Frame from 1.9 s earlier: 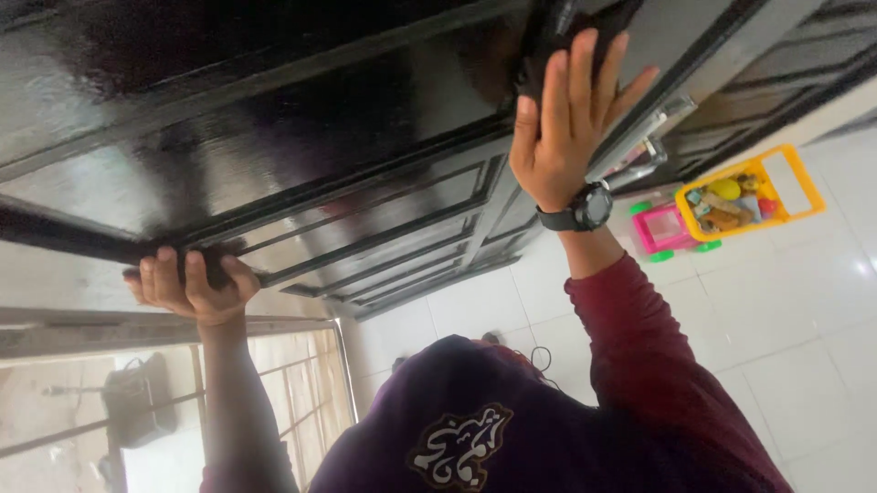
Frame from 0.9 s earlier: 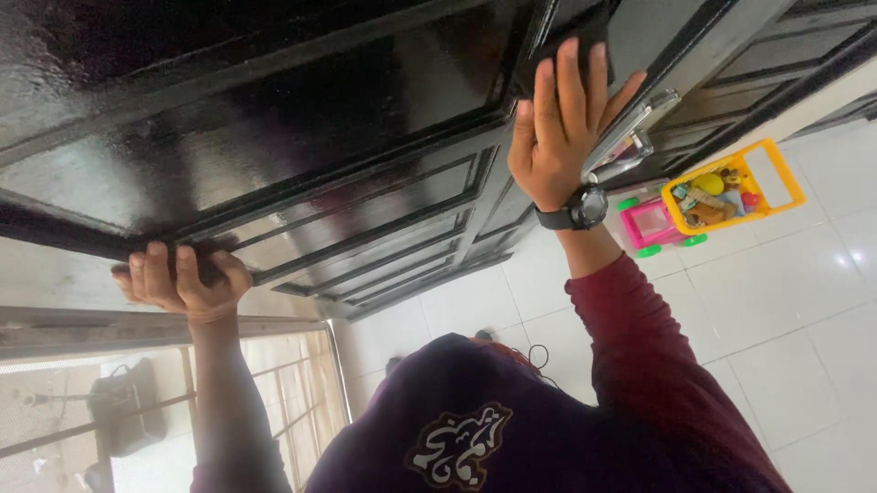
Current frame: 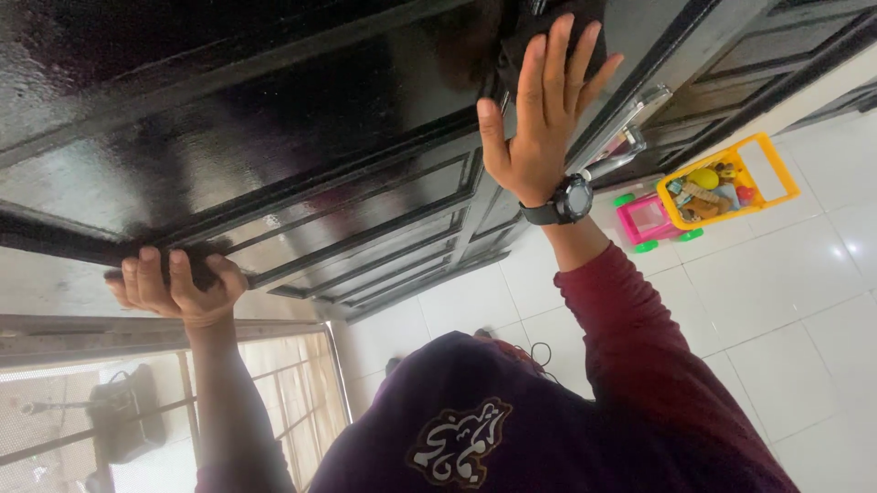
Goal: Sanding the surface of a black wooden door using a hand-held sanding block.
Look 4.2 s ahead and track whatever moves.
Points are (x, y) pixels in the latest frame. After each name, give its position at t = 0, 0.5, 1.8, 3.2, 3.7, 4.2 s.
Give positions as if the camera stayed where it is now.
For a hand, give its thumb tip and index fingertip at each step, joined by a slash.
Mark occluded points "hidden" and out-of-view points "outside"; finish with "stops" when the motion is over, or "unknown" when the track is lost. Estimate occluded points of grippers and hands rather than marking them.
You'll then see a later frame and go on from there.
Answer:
black sanding pad: (551, 48) (551, 44) (515, 126) (475, 150) (508, 124) (428, 153)
black sanding pad: (186, 263) (190, 261) (203, 253) stops
left hand: (208, 258)/(177, 249) (212, 258)/(180, 246) (224, 246)/(198, 237) stops
right hand: (488, 102)/(538, 41) (483, 99)/(538, 38) (462, 165)/(517, 116) (427, 183)/(451, 144) (456, 161)/(514, 114) (379, 200)/(409, 152)

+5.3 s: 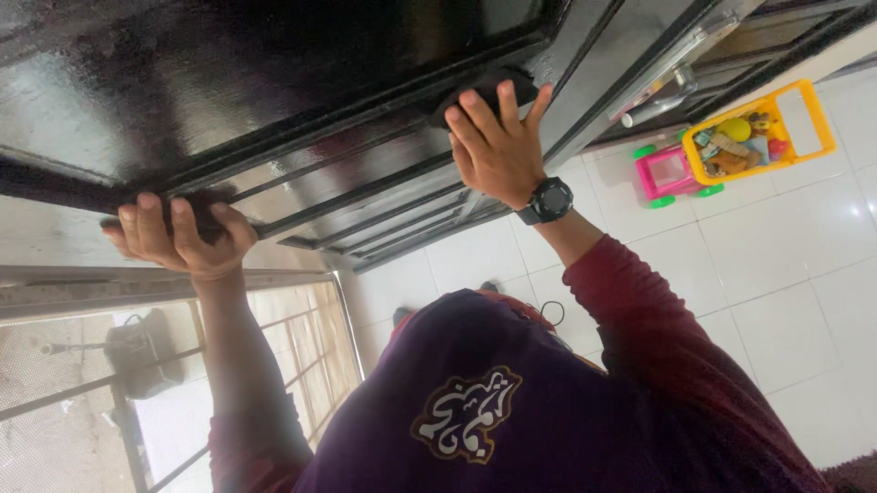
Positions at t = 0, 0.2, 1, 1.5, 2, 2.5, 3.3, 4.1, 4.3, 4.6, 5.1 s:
black sanding pad: (485, 99) (499, 93) (422, 116) (388, 136) (346, 151) (427, 132) (544, 71) (419, 117) (374, 137) (310, 159) (285, 172)
black sanding pad: (189, 216) (189, 216) (190, 215) (205, 213) (223, 200) (219, 201) (187, 206) (194, 207) (202, 207) (221, 200) (223, 204)
left hand: (211, 209)/(179, 198) (211, 207)/(179, 196) (214, 209)/(185, 199) (237, 206)/(211, 198) (257, 200)/(233, 187) (253, 199)/(231, 186) (211, 198)/(193, 189) (227, 201)/(205, 191) (234, 201)/(213, 189) (260, 200)/(240, 185) (269, 211)/(252, 182)
right hand: (458, 130)/(447, 106) (463, 130)/(467, 100) (386, 167)/(375, 134) (360, 185)/(343, 159) (335, 194)/(307, 174) (401, 164)/(374, 150) (520, 108)/(500, 90) (412, 155)/(377, 152) (376, 165)/(335, 171) (321, 184)/(274, 190) (288, 205)/(255, 201)

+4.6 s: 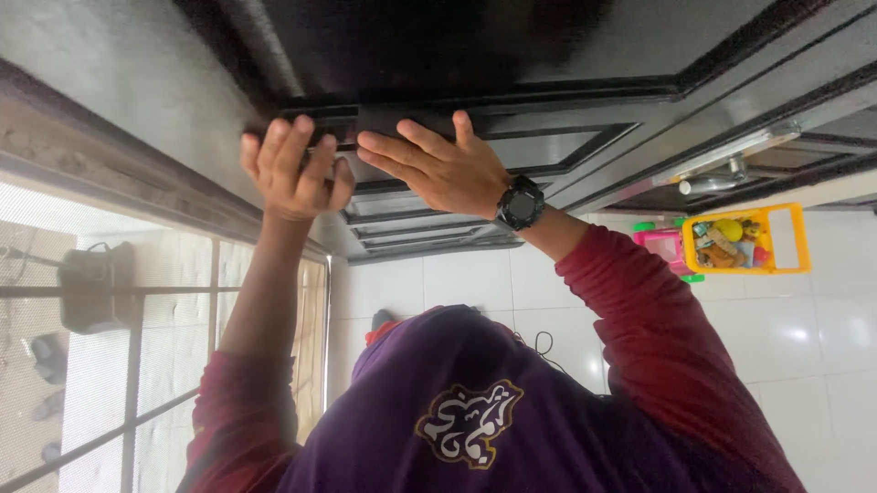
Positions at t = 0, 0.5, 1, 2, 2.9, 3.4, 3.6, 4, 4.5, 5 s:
black sanding pad: (404, 129) (374, 136) (452, 136) (644, 88) (613, 99) (601, 115) (605, 112) (609, 110) (606, 108) (599, 107)
black sanding pad: (304, 148) (311, 151) (318, 149) (302, 129) (285, 145) (260, 153) (227, 160) (282, 160) (298, 159) (204, 198)
left hand: (339, 158)/(328, 137) (350, 169)/(346, 137) (354, 160)/(342, 135) (304, 131)/(267, 125) (320, 146)/(252, 137) (268, 179)/(235, 155) (222, 185)/(197, 166) (326, 176)/(277, 141) (331, 167)/(286, 149) (224, 196)/(171, 193)
right hand: (403, 156)/(365, 149) (366, 169)/(339, 156) (443, 163)/(414, 152) (575, 107)/(607, 73) (569, 110)/(604, 87) (567, 120)/(601, 102) (575, 119)/(609, 99) (581, 115)/(616, 96) (576, 112)/(612, 90) (570, 112)/(604, 92)

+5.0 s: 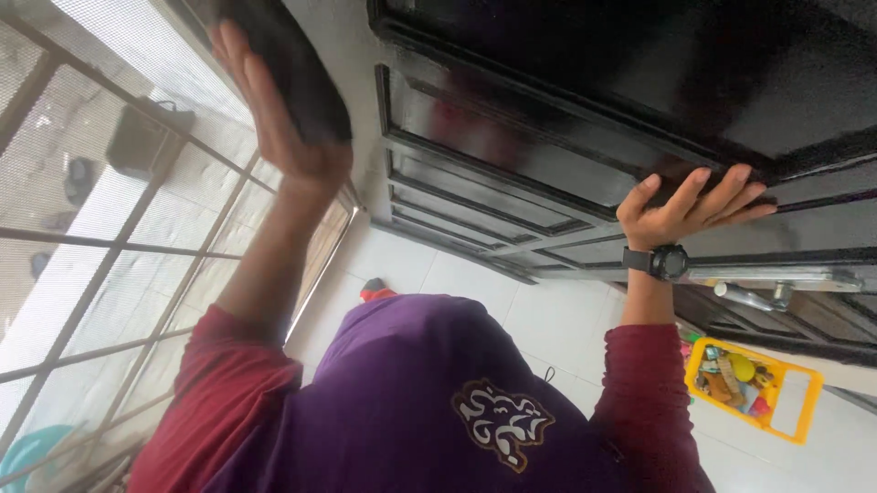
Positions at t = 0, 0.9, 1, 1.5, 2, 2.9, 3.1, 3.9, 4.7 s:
black sanding pad: (688, 186) (703, 178) (711, 176) (678, 160) (685, 156) (660, 150) (658, 150) (666, 146) (643, 176)
black sanding pad: (295, 75) (366, 27) (377, 42) (427, 33) (415, 53) (416, 21) (415, 28) (424, 39) outside
left hand: (311, 84)/(270, 53) (393, 85)/(341, 3) (410, 103)/(363, 22) (451, 87)/(420, 26) (428, 96)/(395, 46) (450, 72)/(417, 7) (447, 74)/(414, 10) (453, 82)/(423, 18) outside
right hand: (656, 178)/(703, 175) (664, 168)/(737, 164) (670, 168)/(747, 164) (620, 141)/(697, 125) (624, 140)/(702, 132) (614, 140)/(685, 131) (613, 140)/(685, 129) (620, 137)/(693, 127) (598, 162)/(661, 154)

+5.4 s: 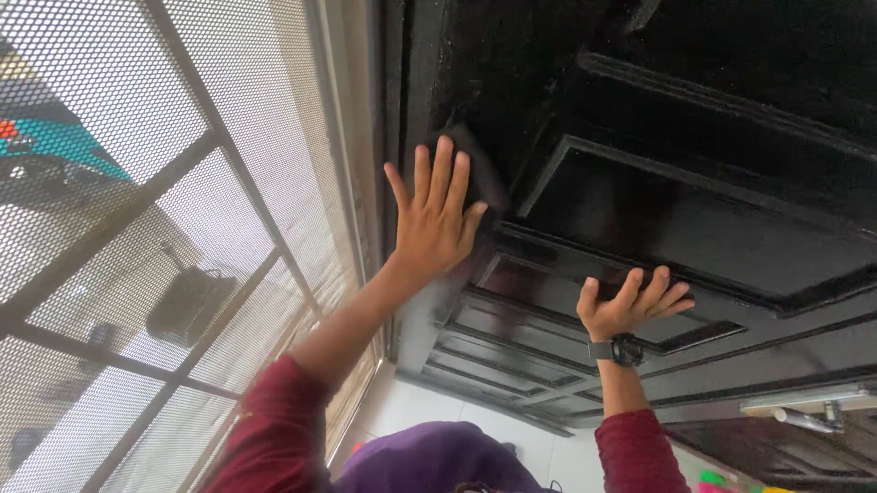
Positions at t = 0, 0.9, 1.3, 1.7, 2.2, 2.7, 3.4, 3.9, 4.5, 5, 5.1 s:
black sanding pad: (628, 289) (627, 289) (622, 289) (629, 287) (634, 287) (637, 283) (648, 287) (655, 290) (656, 293) (645, 294) (644, 294)
black sanding pad: (463, 167) (467, 172) (488, 116) (453, 216) (461, 168) (463, 174) (464, 196) (470, 184) (486, 155) (464, 200) (460, 197)
left hand: (483, 202)/(460, 151) (490, 209)/(471, 158) (516, 159)/(498, 94) (482, 255)/(449, 206) (502, 210)/(461, 151) (503, 215)/(468, 154) (489, 237)/(451, 180) (494, 232)/(447, 173) (522, 193)/(462, 118) (500, 249)/(464, 191) (497, 248)/(461, 189)
right hand: (593, 279)/(638, 271) (594, 280)/(638, 273) (592, 279)/(635, 273) (597, 277)/(642, 270) (603, 274)/(648, 269) (607, 273)/(653, 267) (608, 274)/(659, 268) (612, 277)/(661, 274) (614, 281)/(665, 276) (606, 283)/(657, 279) (606, 284)/(656, 279)

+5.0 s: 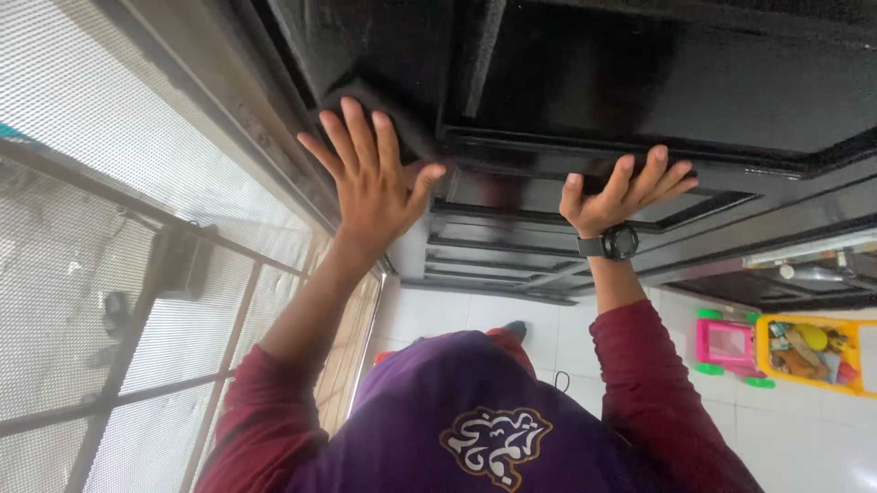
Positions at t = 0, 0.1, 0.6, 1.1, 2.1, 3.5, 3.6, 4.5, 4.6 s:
black sanding pad: (381, 120) (377, 118) (400, 21) outside (872, 22) (810, 41) (723, 40) (309, 23) (245, 25)
left hand: (442, 169)/(377, 108) (439, 168)/(375, 106) (454, 71)/outside (526, 52)/outside outside (772, 131)/outside (711, 119)/outside (329, 62)/outside (274, 56)/outside
right hand: (575, 177)/(629, 159) (575, 177)/(629, 159) (578, 181)/(630, 165) (582, 187)/(633, 172) (577, 186)/(612, 159) (601, 206)/(619, 174) (594, 207)/(614, 174) (512, 196)/(532, 169) (512, 194)/(532, 167)

